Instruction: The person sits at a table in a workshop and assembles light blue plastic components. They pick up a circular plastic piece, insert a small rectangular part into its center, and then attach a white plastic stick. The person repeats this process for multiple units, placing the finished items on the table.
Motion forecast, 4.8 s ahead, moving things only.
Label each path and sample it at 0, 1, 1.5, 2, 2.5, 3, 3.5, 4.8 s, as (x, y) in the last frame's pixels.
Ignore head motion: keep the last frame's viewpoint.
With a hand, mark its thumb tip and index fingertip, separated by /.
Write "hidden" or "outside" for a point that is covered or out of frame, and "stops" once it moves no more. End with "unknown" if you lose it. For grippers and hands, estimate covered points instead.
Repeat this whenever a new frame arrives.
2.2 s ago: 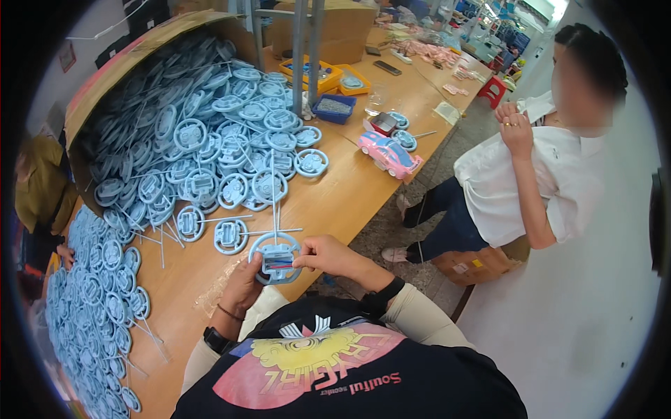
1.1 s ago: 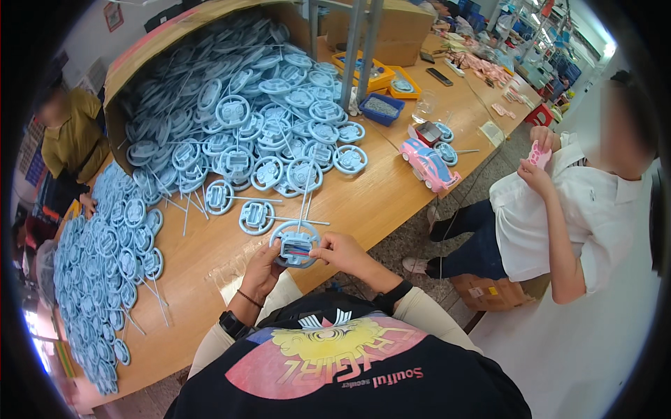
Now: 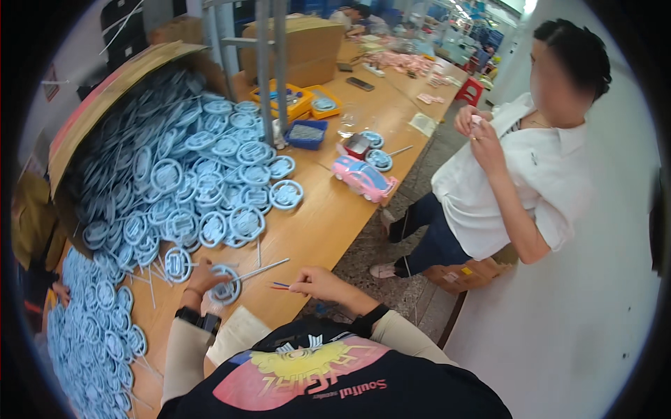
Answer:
light blue toy steering wheel: (223, 284) (263, 276) (268, 277) (271, 281) (272, 281) (273, 283) (266, 285) hidden
light blue toy steering wheel: (177, 264) (177, 264) (177, 264) (177, 264) (177, 264) (177, 264) (177, 264) (184, 276)
left hand: (227, 279)/(209, 263) (253, 272)/(260, 270) (258, 273)/(265, 267) (261, 279)/(266, 271) (257, 279)/(264, 272) (254, 280)/(263, 276) (250, 278)/(270, 274) (190, 285)/(182, 264)

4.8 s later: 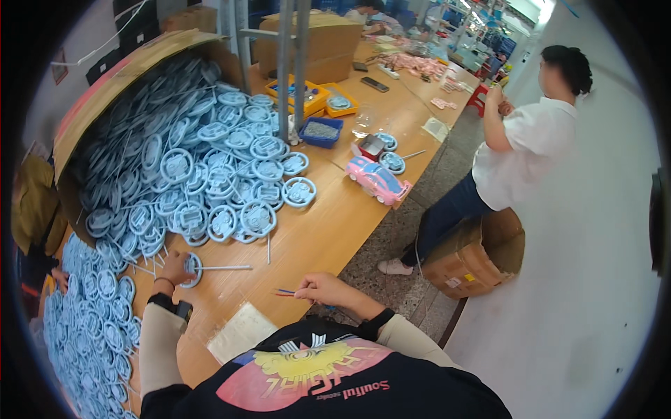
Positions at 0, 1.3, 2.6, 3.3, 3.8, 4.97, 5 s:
red and blue wire probes: (285, 292) (284, 296) (280, 294) (280, 294) (300, 279) (294, 265) (294, 265)
light blue toy steering wheel: (189, 269) (276, 290) (273, 285) hidden hidden hidden hidden
light blue toy steering wheel: (257, 218) (257, 218) (257, 218) (257, 218) (260, 220) (230, 254) (235, 252)
left hand: (194, 279)/(187, 257) (257, 284)/(263, 282) (254, 278)/(274, 278) (132, 263)/(137, 254) (282, 229)/(265, 201) (213, 263)/(218, 255) (216, 261)/(222, 253)
right hand: (296, 295)/(302, 293) (297, 296)/(308, 294) (292, 296)/(293, 278) (290, 297)/(293, 293) (311, 285)/(313, 284) (305, 266)/(310, 268) (305, 265)/(309, 268)

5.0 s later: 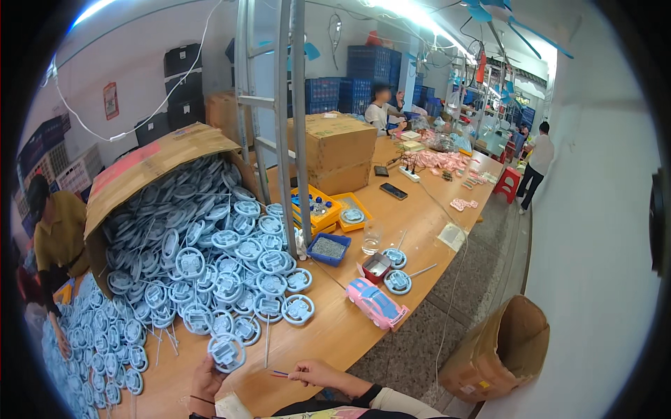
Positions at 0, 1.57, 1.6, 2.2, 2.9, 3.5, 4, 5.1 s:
red and blue wire probes: (280, 374) (251, 381) (251, 380) (245, 376) (244, 383) (254, 382) (260, 374) (250, 376)
light blue toy steering wheel: (226, 352) (227, 378) (227, 377) (229, 370) (227, 375) (181, 371) hidden hidden
light blue toy steering wheel: (197, 319) (197, 319) (197, 319) (197, 319) (197, 319) (197, 319) (197, 320) (239, 369)
left hand: (211, 353)/(218, 348) (221, 374)/(226, 369) (221, 374)/(227, 368) (223, 367)/(230, 364) (218, 371)/(236, 369) (167, 372)/(177, 367) (188, 314)/(186, 317) (231, 366)/(239, 366)
right hand: (289, 376)/(295, 379) (260, 383)/(273, 383) (260, 383)/(273, 383) (254, 378)/(266, 374) (251, 384)/(255, 365) (263, 386)/(269, 381) (267, 377)/(276, 379) (258, 377)/(272, 379)

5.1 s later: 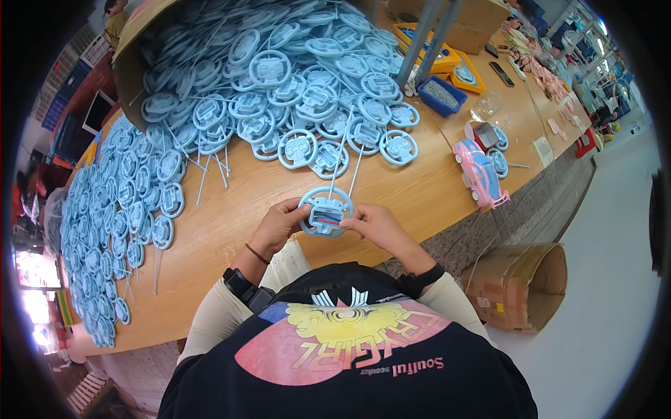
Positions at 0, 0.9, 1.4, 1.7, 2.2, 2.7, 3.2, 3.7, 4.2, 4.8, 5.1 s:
red and blue wire probes: (330, 221) (316, 229) (340, 219) (345, 219) (339, 228) (339, 219) (339, 222) (339, 225) (339, 224) (335, 226) (331, 230)
light blue toy steering wheel: (326, 212) (311, 222) hidden hidden hidden hidden hidden hidden hidden hidden hidden
light blue toy steering wheel: (298, 149) (298, 149) (298, 149) (297, 148) (261, 201) (321, 206) (328, 206) (317, 214) (328, 214) (332, 216) (326, 220)
left hand: (308, 205)/(315, 205) (290, 212)/(307, 214) (225, 157)/(228, 154) (316, 153)/(288, 136) (254, 197)/(254, 193) (300, 200)/(310, 198) (310, 206)/(319, 201) (298, 212)/(305, 207) (310, 208)/(315, 203) (306, 211)/(316, 208) (306, 209)/(323, 211)
right hand: (342, 224)/(356, 229) (328, 234)/(341, 219) (351, 225)/(358, 229) (355, 227)/(360, 234) (350, 234)/(355, 242) (352, 225)/(357, 229) (359, 221)/(366, 220) (353, 229)/(363, 235) (353, 228)/(365, 233) (351, 229)/(362, 232) (345, 232)/(358, 234)

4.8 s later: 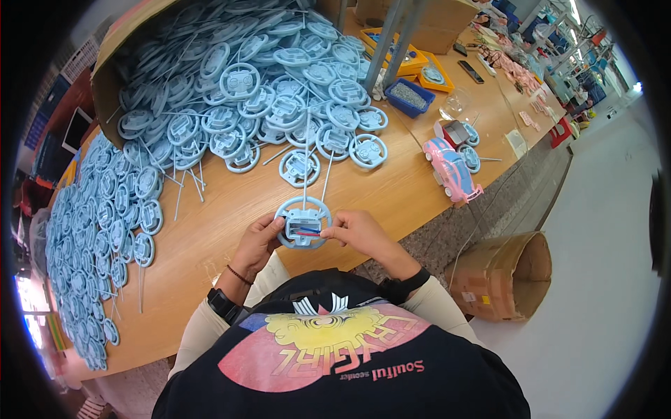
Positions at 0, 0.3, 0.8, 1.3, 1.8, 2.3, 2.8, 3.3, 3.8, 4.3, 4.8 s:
red and blue wire probes: (309, 233) (305, 236) (313, 236) (323, 230) (306, 229) (308, 228) (310, 231) (301, 238) (302, 234) (316, 229) (306, 230)
light blue toy steering wheel: (304, 222) (299, 227) (127, 230) hidden hidden hidden hidden hidden hidden hidden hidden
light blue toy steering wheel: (226, 139) (226, 139) (226, 139) (231, 143) (275, 215) (290, 218) (301, 220) (292, 227) hidden hidden hidden
light blue toy steering wheel: (221, 120) (221, 120) (221, 120) (221, 120) (221, 120) (221, 120) (221, 120) (221, 120) (221, 120) (223, 153) (286, 217)
left hand: (280, 219)/(290, 216) (279, 217)/(296, 219) (118, 245)/(125, 228) (217, 143)/(216, 147) (266, 229)/(272, 212) (275, 216)/(284, 215) (282, 217)/(292, 217) (275, 219)/(294, 219) (132, 193)/(148, 179) (217, 157)/(226, 159) (276, 218)/(284, 218)
right hand: (325, 234)/(336, 236) (319, 237)/(332, 239) (327, 238)/(338, 241) (335, 234)/(345, 238) (317, 232)/(321, 228) (321, 232)/(326, 216) (323, 235)/(328, 211) (313, 241)/(317, 215) (314, 237)/(317, 222) (326, 234)/(328, 223) (318, 235)/(328, 208)

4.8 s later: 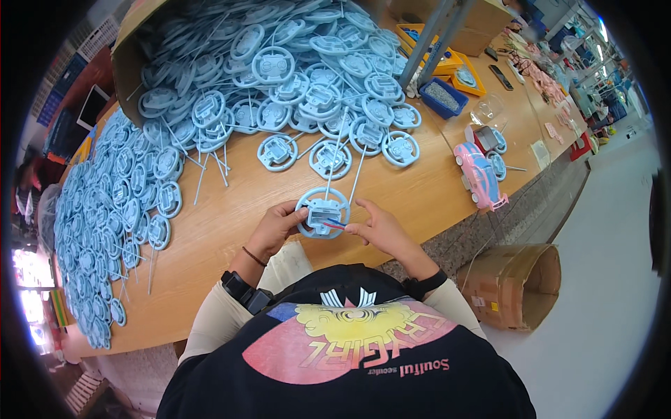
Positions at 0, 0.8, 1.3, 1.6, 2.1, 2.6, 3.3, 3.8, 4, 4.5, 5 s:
light blue toy steering wheel: (323, 213) (332, 220) (191, 197) hidden hidden hidden hidden hidden hidden hidden hidden
light blue toy steering wheel: (278, 152) (278, 152) (278, 152) (278, 152) (277, 174) (323, 215) (335, 225) (340, 225) (340, 223) (337, 224) (294, 224)
left hand: (306, 209)/(313, 209) (310, 209)/(326, 213) (171, 207)/(184, 196) (220, 147)/(229, 148) (276, 170)/(274, 170) (300, 216)/(305, 210) (310, 219)/(318, 211) (312, 220)/(322, 211) (311, 216)/(324, 212) (316, 214)/(332, 212) (268, 212)/(279, 213)
right hand: (348, 230)/(359, 203) (348, 234)/(355, 203) (344, 235)/(345, 218) (348, 231)/(349, 219) (354, 231)/(354, 222) (347, 233)/(355, 208) (349, 236)/(354, 206) (351, 239)/(354, 210) (352, 238)/(354, 210) (351, 236)/(353, 211) (346, 236)/(349, 216)

